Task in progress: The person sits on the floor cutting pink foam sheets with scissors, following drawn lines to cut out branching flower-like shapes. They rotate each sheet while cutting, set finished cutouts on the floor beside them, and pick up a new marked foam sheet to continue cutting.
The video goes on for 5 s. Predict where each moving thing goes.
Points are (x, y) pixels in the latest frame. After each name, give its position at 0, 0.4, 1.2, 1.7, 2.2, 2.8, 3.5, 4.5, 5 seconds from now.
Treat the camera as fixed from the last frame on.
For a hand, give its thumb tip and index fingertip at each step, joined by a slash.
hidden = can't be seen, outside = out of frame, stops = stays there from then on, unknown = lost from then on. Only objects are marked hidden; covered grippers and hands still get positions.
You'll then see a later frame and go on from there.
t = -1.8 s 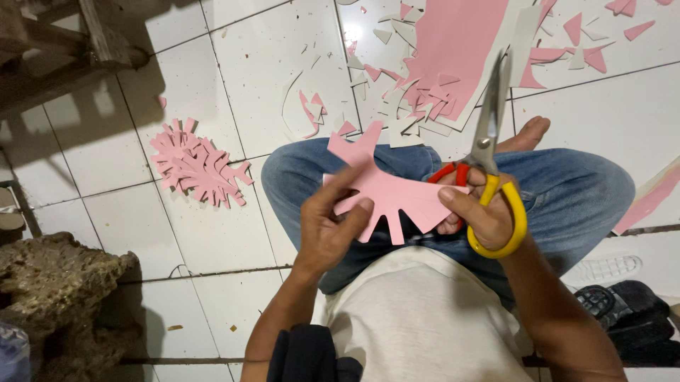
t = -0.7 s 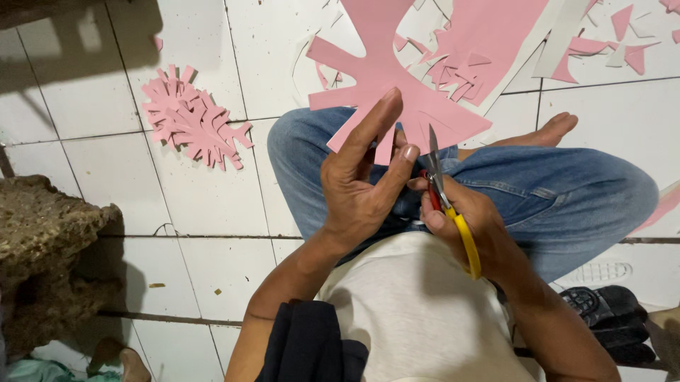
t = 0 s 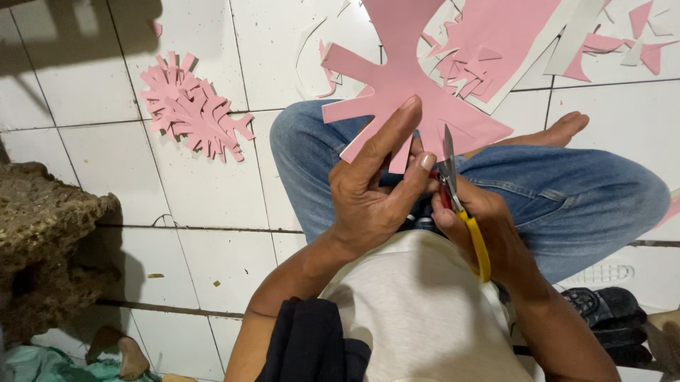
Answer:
scissors with yellow and red handles: (453, 189) (453, 186) (449, 185) (450, 198) (451, 198) (452, 191) (464, 211) (485, 248) (475, 257)
pink branching foam cutout: (409, 90) (406, 92) (403, 107) (398, 133) (398, 137) (412, 149) (419, 178) (451, 188) (456, 191)
left hand: (427, 160)/(408, 110) (428, 165)/(402, 109) (396, 142)/(388, 100) (379, 129)/(381, 119) (377, 124)/(357, 82) (394, 147)/(378, 82) (409, 167)/(410, 175) (434, 164)/(431, 174) (436, 166)/(433, 177)
right hand: (437, 206)/(435, 199) (438, 207)/(435, 211) (438, 202)/(429, 198) (452, 220)/(433, 226) (442, 214)/(428, 208) (449, 208)/(431, 210) (449, 224)/(448, 229) (449, 225)/(446, 234) (467, 221)/(444, 226)

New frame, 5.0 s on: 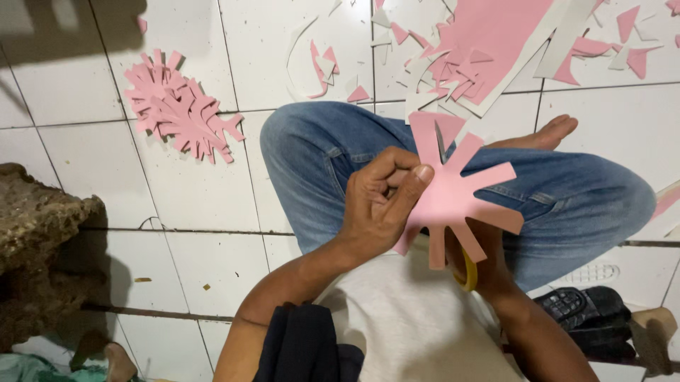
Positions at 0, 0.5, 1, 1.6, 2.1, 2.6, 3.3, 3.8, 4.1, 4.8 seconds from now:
scissors with yellow and red handles: (465, 260) (469, 250) (523, 160) (495, 157) (461, 191) (464, 194) (477, 170) (484, 134) (482, 120) (613, 47)
pink branching foam cutout: (446, 195) (449, 200) (428, 114) (397, 157) (376, 163) (375, 167) (307, 77) (260, 77) (154, 92) (172, 101)
left hand: (426, 170)/(423, 180) (420, 162)/(418, 173) (367, 137)/(368, 132) (368, 149)/(370, 133) (349, 156)/(348, 136) (347, 157)/(347, 142) (274, 116)/(281, 93) (234, 110)/(230, 90) (139, 119)/(128, 112) (401, 89)/(399, 55)
right hand: (457, 224)/(435, 228) (476, 209)/(430, 206) (457, 180)/(447, 164) (468, 175)/(447, 159) (466, 227)/(444, 205) (461, 223)/(456, 213) (484, 183)/(458, 195) (483, 145)/(484, 156) (482, 125)/(481, 141) (557, 35)/(566, 37)

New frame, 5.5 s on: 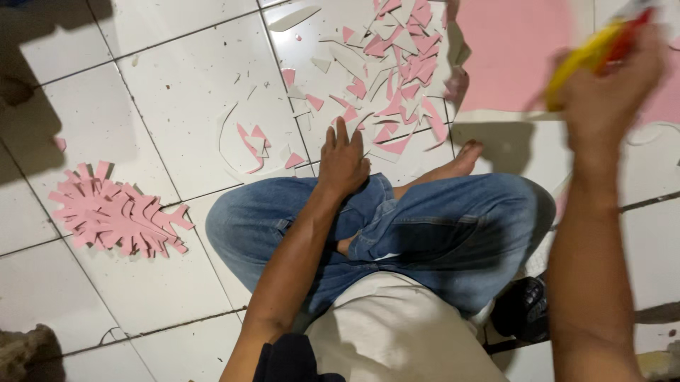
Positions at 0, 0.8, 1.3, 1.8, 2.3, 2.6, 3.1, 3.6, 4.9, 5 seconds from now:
scissors with yellow and red handles: (616, 37) (653, 215) (646, 183) (606, 209) (580, 239) (572, 239) (537, 209) (605, 154) (423, 223) (421, 216)
marked pink foam sheet with white border: (510, 48) (578, 128) (499, 126) (426, 160) (383, 185) (369, 174) (369, 124) (379, 154) (331, 115) (310, 105)
pile of pink and white foam scraps: (393, 74) (421, 44) (516, 63) stops
left hand: (374, 155)/(363, 116) (374, 98)/(380, 57) (428, 110)/(437, 97) (367, 212)/(360, 148) (361, 282)/(362, 220) (337, 266)/(339, 209) (337, 212)/(307, 146) (190, 192)/(236, 154) (261, 212)/(256, 194) (257, 205)/(249, 193)
right hand: (575, 56)/(606, 20) (612, 195)/(649, 197) (557, 193)/(579, 191) (519, 220)/(546, 216) (494, 255)/(508, 247) (480, 251)/(494, 239) (451, 223)/(447, 211) (499, 192)/(517, 171) (434, 254)/(399, 217) (429, 239)/(396, 203)

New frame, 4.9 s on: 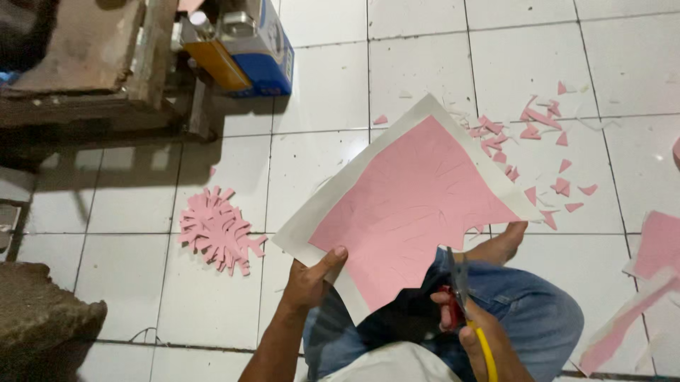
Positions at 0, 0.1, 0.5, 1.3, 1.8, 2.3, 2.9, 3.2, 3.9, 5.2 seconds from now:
scissors with yellow and red handles: (462, 302) (461, 300) (463, 272) (472, 270) (485, 294) (488, 297) (483, 299) (485, 297) (498, 328) (473, 356)
marked pink foam sheet with white border: (404, 207) (391, 196) (413, 197) (432, 184) (434, 188) (420, 197) (426, 215) (428, 228) (426, 253) (426, 279)
left hand: (339, 251)/(339, 240) (338, 245)/(334, 237) (351, 245)/(351, 232) (376, 252)/(378, 243) (372, 269)/(374, 269) (366, 276)/(364, 265) (365, 287)/(365, 286) (362, 292)/(362, 286) (331, 257)/(332, 236) (377, 276)/(367, 209)
right hand: (469, 324)/(441, 299) (467, 313)/(439, 290) (462, 285)/(448, 276) (472, 287)/(452, 281) (504, 339)/(454, 306) (503, 338)/(457, 297) (479, 322)/(457, 312) (485, 321)/(468, 321) (498, 356)/(489, 317) (461, 367)/(457, 367)

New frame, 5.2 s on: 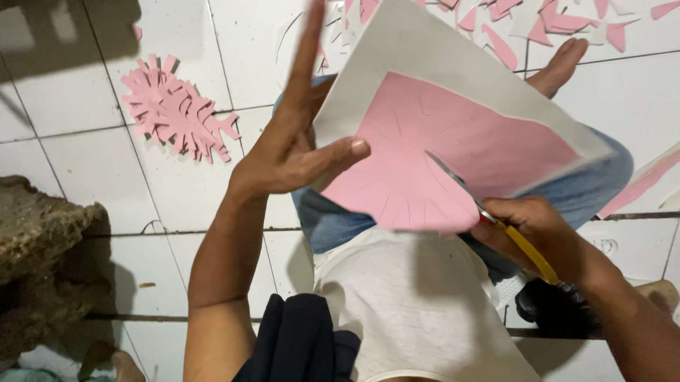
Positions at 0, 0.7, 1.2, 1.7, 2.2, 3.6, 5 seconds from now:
scissors with yellow and red handles: (487, 214) (512, 221) (480, 170) (465, 147) (468, 121) (460, 193) (447, 168)
marked pink foam sheet with white border: (436, 143) (457, 150) (476, 157) (469, 153) (474, 148) (376, 181) (344, 129)
left hand: (364, 148)/(336, 38) (377, 158)/(382, 85) (384, 167)/(394, 108) (388, 171)/(387, 101) (404, 182)/(373, 124) (343, 156)/(358, 128) (404, 181)/(411, 153)
right hand: (472, 226)/(467, 226) (476, 225)/(458, 210) (487, 256)/(448, 215) (476, 214)/(444, 193) (462, 203)/(428, 192) (447, 208)/(441, 195) (440, 186)/(426, 190)

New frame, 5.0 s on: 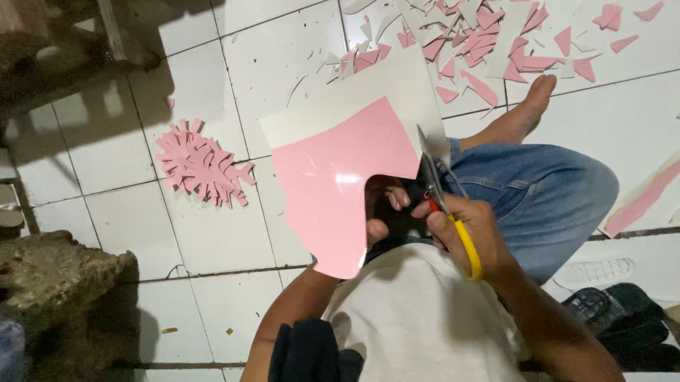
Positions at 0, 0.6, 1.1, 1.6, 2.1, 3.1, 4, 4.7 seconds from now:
scissors with yellow and red handles: (438, 197) (441, 196) (466, 185) (540, 145) (532, 154) (442, 203) (440, 205) (434, 198)
marked pink foam sheet with white border: (340, 170) (344, 158) (367, 167) (411, 117) (406, 122) (351, 129) (361, 148) (362, 169)
left hand: (395, 210)/(402, 186) (382, 166)/(395, 185) (402, 178)/(412, 188) (426, 221)/(406, 155) (425, 185)/(398, 140) (390, 179)/(359, 148) (390, 207)/(364, 161) (382, 212)/(378, 183)
right hand: (433, 214)/(423, 219) (454, 223)/(416, 211) (469, 208)/(442, 213) (480, 165)/(471, 171) (473, 171)/(471, 176) (454, 239)/(423, 209) (447, 236)/(445, 236) (440, 228)/(440, 226)

